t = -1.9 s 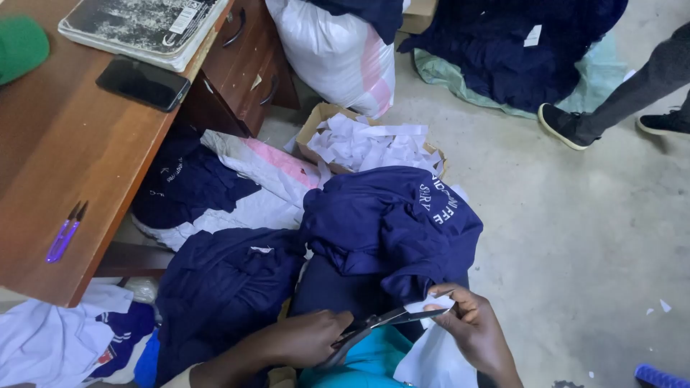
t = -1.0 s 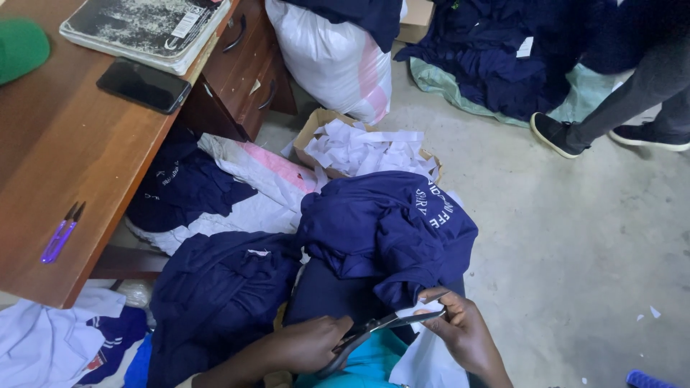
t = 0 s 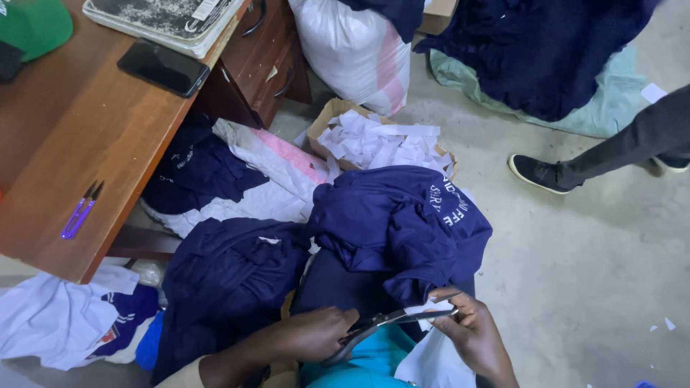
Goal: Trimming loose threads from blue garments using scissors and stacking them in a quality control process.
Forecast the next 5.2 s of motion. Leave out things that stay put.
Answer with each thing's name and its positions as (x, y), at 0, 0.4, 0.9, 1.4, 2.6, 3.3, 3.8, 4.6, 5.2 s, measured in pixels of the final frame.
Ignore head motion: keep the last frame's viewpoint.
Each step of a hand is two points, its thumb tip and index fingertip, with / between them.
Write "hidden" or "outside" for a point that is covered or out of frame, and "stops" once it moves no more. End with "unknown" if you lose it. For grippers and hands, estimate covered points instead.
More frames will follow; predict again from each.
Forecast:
large black-handled scissors: (379, 320) (384, 315) (394, 257) (413, 235) (39, 224) (181, 234) (339, 188) (362, 206) (359, 211)
navy polo shirt with embroidery: (399, 224) (400, 224) (401, 219) (402, 215) (237, 214) (217, 263) stops
white embroidery backing piece: (436, 351) (434, 353) (429, 344) (440, 319) (436, 320) (421, 301) (426, 186) (409, 163) hidden
left hand: (352, 343)/(346, 337) (351, 335)/(346, 332) (390, 292)/(374, 256) (411, 269)/(392, 254) (158, 247)/(159, 212) (186, 273)/(168, 273) (366, 231)/(367, 228) (383, 243)/(381, 238) (388, 247)/(394, 248)
right hand: (430, 315)/(427, 299) (425, 312)/(422, 300) (401, 299)/(405, 262) (427, 277)/(442, 245) (432, 295)/(420, 273) (405, 274)/(394, 260) (439, 173)/(434, 162) (434, 144)/(440, 152) (449, 220)/(450, 223)

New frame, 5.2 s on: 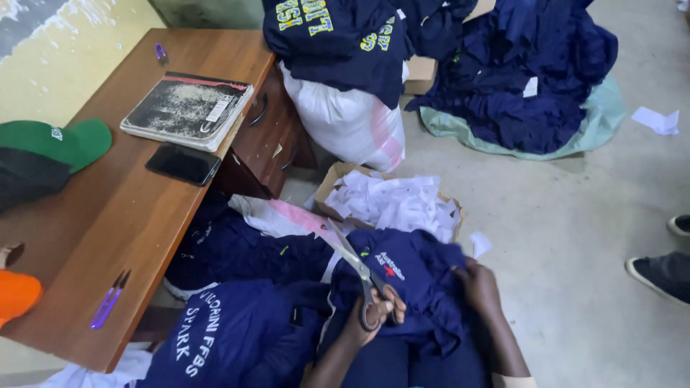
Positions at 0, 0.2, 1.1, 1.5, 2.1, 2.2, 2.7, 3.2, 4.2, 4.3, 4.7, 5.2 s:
large black-handled scissors: (362, 271) (357, 277) (351, 286) (368, 266) (367, 265) (370, 266) (364, 277) (397, 316) (356, 270) (339, 268) (330, 277) (342, 269)
navy polo shirt with embroidery: (410, 280) (416, 279) (423, 286) (425, 280) (428, 275) (427, 277) (423, 282) (421, 278) (415, 267) stops
white embroidery backing piece: hidden hidden hidden hidden hidden hidden (426, 269) (427, 327) (419, 296) (413, 298) (401, 301) (395, 300)
left hand: (393, 304)/(401, 304) (385, 312)/(392, 312) (373, 295)/(364, 292) (376, 297)/(362, 293) (375, 299)/(363, 294) (377, 299)/(365, 293) (392, 303)/(381, 298) (410, 336)/(400, 319) (371, 297)/(374, 272) (358, 294)/(368, 266) (370, 310)/(362, 299) (375, 311)/(380, 288)
right hand: (454, 269)/(456, 272) (487, 269)/(483, 262) (498, 321)/(491, 296) (480, 301)/(520, 279) (392, 317)/(400, 291) (401, 308)/(407, 301) (432, 304)/(436, 296) (417, 325)/(426, 306) (421, 333)/(425, 301) (416, 331)/(418, 317) (430, 315)/(429, 299) (403, 348)/(409, 317)

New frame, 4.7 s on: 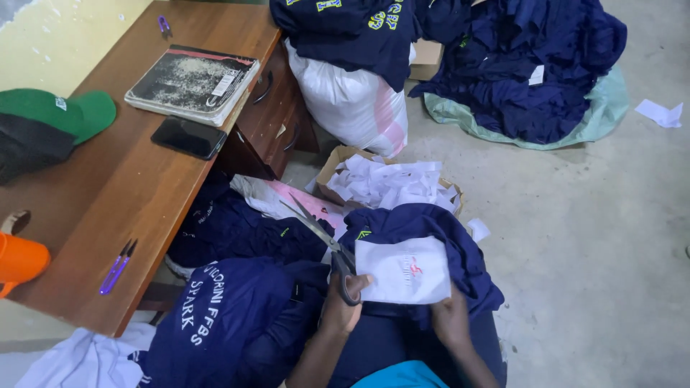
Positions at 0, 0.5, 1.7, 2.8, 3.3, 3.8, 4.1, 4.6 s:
large black-handled scissors: (334, 247) (346, 238) (382, 250) (403, 337) (405, 332) (406, 314) (403, 303) (378, 325)
navy polo shirt with embroidery: (415, 240) (418, 242) (406, 254) (395, 253) (399, 254) (404, 252) stops
white embroidery backing piece: (402, 272) (397, 269) (491, 288) (465, 297) (456, 310) (445, 313) (430, 301) (441, 308)
left hand: (373, 279)/(364, 269) (378, 279)/(383, 257) (408, 283)/(401, 285) (390, 376)/(380, 365) (395, 368)/(386, 355) (399, 358)/(395, 346) (395, 349)/(383, 345) (339, 329)/(339, 315)
right hand: (430, 285)/(429, 271) (403, 315)/(411, 285) (475, 321)/(485, 296) (440, 308)/(452, 296) (432, 321)/(443, 303) (451, 336)/(442, 328) (434, 341)/(425, 320) (454, 289)/(433, 288)

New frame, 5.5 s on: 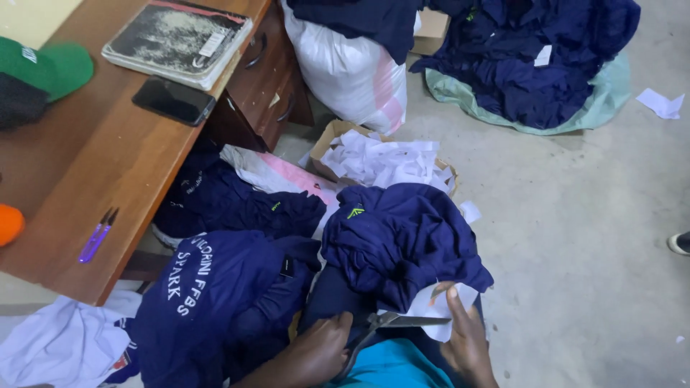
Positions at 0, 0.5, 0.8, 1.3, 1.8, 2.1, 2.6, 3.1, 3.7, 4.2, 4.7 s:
large black-handled scissors: (377, 320) (346, 342) (371, 329) (388, 314) (391, 312) (387, 311) (371, 303) (378, 321) (386, 321) (388, 318) (378, 313)
white embroidery backing piece: (437, 309) (458, 307) (474, 277) (457, 284) (452, 288) (447, 293) (441, 300) (455, 291) (443, 302) (431, 309) (438, 326)
left hand: (348, 349)/(344, 336) (312, 360)/(312, 347) (342, 360)/(336, 349) (361, 348)/(359, 336) (363, 347)/(359, 336) (360, 342)/(355, 333) (332, 317)/(335, 314) (357, 353)/(348, 342) (357, 360)/(349, 350) (360, 352)/(353, 345) (347, 336)/(345, 326)
right hand: (454, 284)/(430, 301) (456, 293)/(452, 291) (479, 270)/(472, 268) (455, 281)/(448, 282) (450, 285)/(445, 280) (444, 294)/(441, 297) (462, 276)/(435, 281) (459, 287)/(456, 294) (448, 303)/(461, 326) (432, 307)/(430, 309) (432, 300)/(438, 289)

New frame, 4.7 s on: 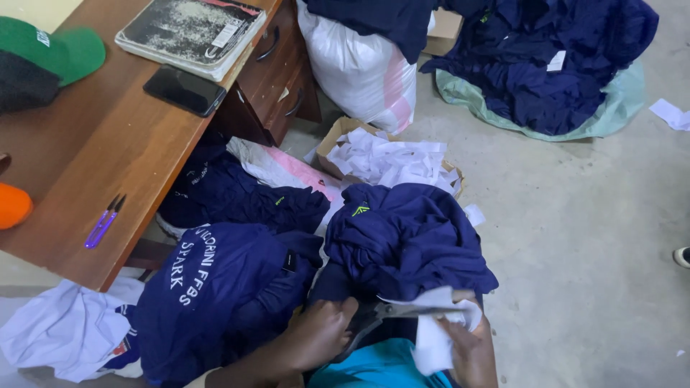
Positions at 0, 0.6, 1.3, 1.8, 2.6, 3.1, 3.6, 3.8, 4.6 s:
large black-handled scissors: (382, 310) (371, 322) (371, 335) (376, 326) (451, 260) (230, 164) (207, 129) (214, 87) (348, 184)
navy polo shirt with embroidery: (406, 239) (409, 239) (406, 242) (407, 241) (408, 244) (357, 235) (350, 198) (383, 152) (375, 240)
white embroidery backing piece: (440, 325) (472, 332) (439, 344) (421, 340) (498, 339) (439, 312) (450, 177) (523, 60) (412, 238)
left hand: (349, 331)/(347, 321) (327, 337)/(335, 322) (325, 347)/(330, 344) (332, 345)/(333, 339) (437, 280)/(429, 266) (288, 224)/(285, 209) (264, 163)/(250, 157) (268, 101)/(263, 99) (381, 224)/(373, 203)
right hand: (435, 300)/(442, 289) (468, 309)/(463, 308) (445, 325)/(432, 323) (426, 324)/(418, 321) (511, 325)/(514, 318) (414, 278)/(441, 234) (453, 149)/(460, 139) (522, 39)/(523, 31) (382, 208)/(379, 188)

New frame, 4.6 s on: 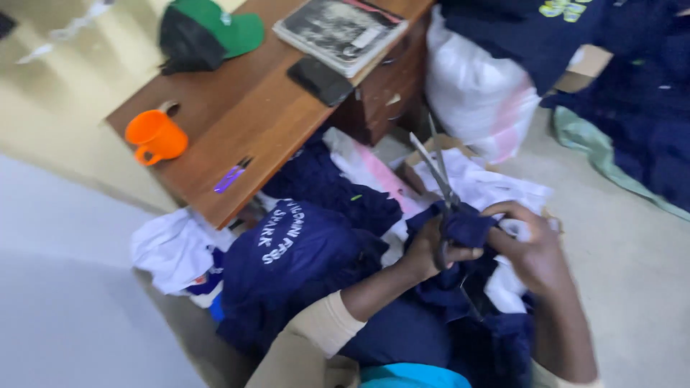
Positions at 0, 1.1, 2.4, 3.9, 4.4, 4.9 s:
large black-handled scissors: (450, 200) (262, 203) (425, 191) (526, 252) (307, 116) (467, 205)
navy polo shirt with embroidery: (458, 264) (327, 261) (286, 257) stops
white embroidery backing piece: (507, 275) (474, 316) hidden hidden hidden hidden
navy polo shirt with embroidery: hidden (464, 249) (475, 256) (601, 364) (558, 302) (540, 322)
left hand: (473, 250)/(470, 227) (259, 229)/(253, 223) (441, 221)/(432, 212) (519, 291)/(504, 277) (367, 151)/(358, 146) (458, 232)/(455, 228)
right hand: (483, 234)/(485, 215) (446, 277)/(443, 274) (494, 255)/(497, 245) unknown

